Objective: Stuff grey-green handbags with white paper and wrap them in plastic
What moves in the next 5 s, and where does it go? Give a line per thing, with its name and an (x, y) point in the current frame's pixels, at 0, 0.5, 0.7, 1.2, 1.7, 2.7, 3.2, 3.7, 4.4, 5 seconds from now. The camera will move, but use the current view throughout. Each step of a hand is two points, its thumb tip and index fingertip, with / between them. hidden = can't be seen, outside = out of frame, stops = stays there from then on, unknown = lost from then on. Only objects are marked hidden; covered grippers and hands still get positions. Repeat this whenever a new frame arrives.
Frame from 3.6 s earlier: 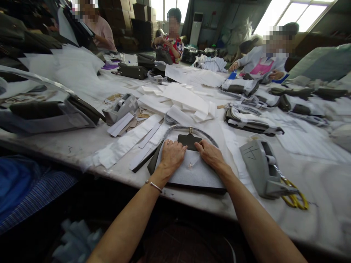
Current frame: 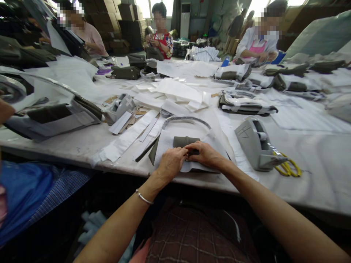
right hand: (188, 158)/(182, 152) (188, 159)/(183, 146) (189, 159)/(184, 148) (189, 158)/(185, 146) (189, 158)/(184, 146) (189, 158)/(186, 153) (189, 158)/(185, 144) (188, 158)/(184, 147) (192, 158)/(185, 150) (191, 159)/(187, 153)

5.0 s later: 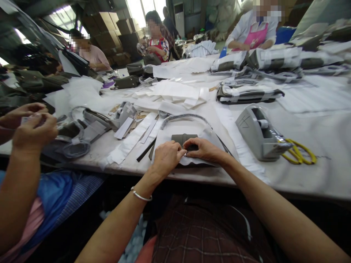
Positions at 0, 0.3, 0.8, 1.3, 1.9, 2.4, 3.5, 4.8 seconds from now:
left hand: (184, 151)/(180, 153) (186, 151)/(183, 151) (184, 151)/(185, 152) (177, 152)/(183, 139) (178, 154)/(184, 140) (178, 154)/(184, 139) (179, 154)/(183, 139) (184, 153)/(186, 152)
right hand: (188, 155)/(183, 149) (189, 155)/(182, 148) (192, 155)/(182, 149) (187, 154)/(181, 154) (186, 151)/(185, 155) (187, 153)/(185, 155) (183, 153)/(187, 156) (184, 224)/(171, 221)

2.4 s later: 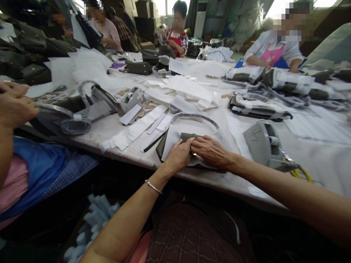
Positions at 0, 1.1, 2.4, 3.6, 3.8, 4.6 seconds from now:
left hand: (185, 152)/(194, 139) (187, 152)/(193, 138) (192, 153)/(195, 151) (194, 149)/(191, 150) stops
right hand: (196, 153)/(193, 154) (191, 153)/(196, 156) (188, 221)/(173, 217) (199, 156)/(192, 150) stops

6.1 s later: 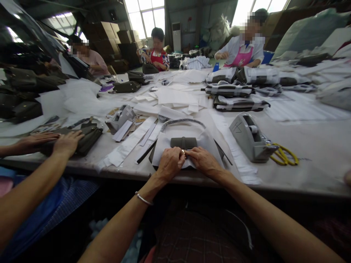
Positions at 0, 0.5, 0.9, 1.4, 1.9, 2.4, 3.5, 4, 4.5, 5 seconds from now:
left hand: (182, 154)/(182, 157) (141, 175)/(138, 181) (169, 161)/(170, 156) (186, 163)/(188, 152) (186, 162)/(188, 154) (186, 161)/(188, 159) (195, 167)/(186, 163) (194, 170)/(187, 163) (187, 169)/(190, 158) (183, 164)/(190, 155)
right hand: (190, 156)/(183, 153) (190, 157)/(183, 152) (190, 157)/(183, 152) (191, 153)/(186, 151) (191, 147)/(193, 138) (186, 153)/(181, 155) unknown

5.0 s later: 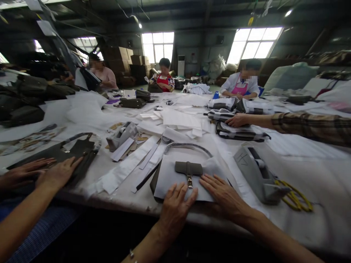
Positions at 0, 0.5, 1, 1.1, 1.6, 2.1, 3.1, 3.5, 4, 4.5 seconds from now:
flat white foam pad: (177, 136) (177, 136) (176, 137) (178, 138) (176, 138) (191, 176) (193, 181) stops
left hand: (189, 200)/(197, 190) (188, 199)/(196, 190) (189, 202)/(196, 190) (188, 200)/(196, 190) (189, 201)/(196, 190) (190, 200)/(197, 190) (190, 201)/(195, 195) (189, 199)/(194, 187) (188, 198)/(190, 178) (187, 197)/(197, 185)
right hand: (209, 204)/(199, 183) (190, 139)/(188, 138) (185, 143)/(184, 137) (187, 145)/(186, 139) (183, 138)/(184, 135) (202, 181)/(189, 174) (200, 191)/(186, 182) (195, 196)/(187, 184) (198, 208)/(188, 187) (202, 198)/(192, 186)

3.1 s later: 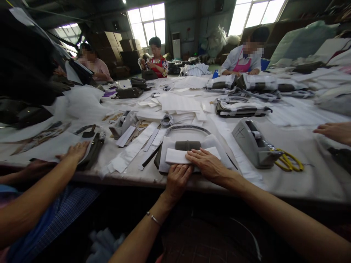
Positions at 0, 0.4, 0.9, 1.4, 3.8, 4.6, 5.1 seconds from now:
left hand: (190, 171)/(194, 166) (188, 169)/(192, 159) (188, 170)/(189, 153) (187, 168)/(195, 158) unknown
right hand: (199, 162)/(186, 157) (194, 167)/(186, 158) (198, 175)/(188, 160) (201, 168)/(191, 160) (161, 170)/(153, 172) (203, 172)/(194, 157) unknown

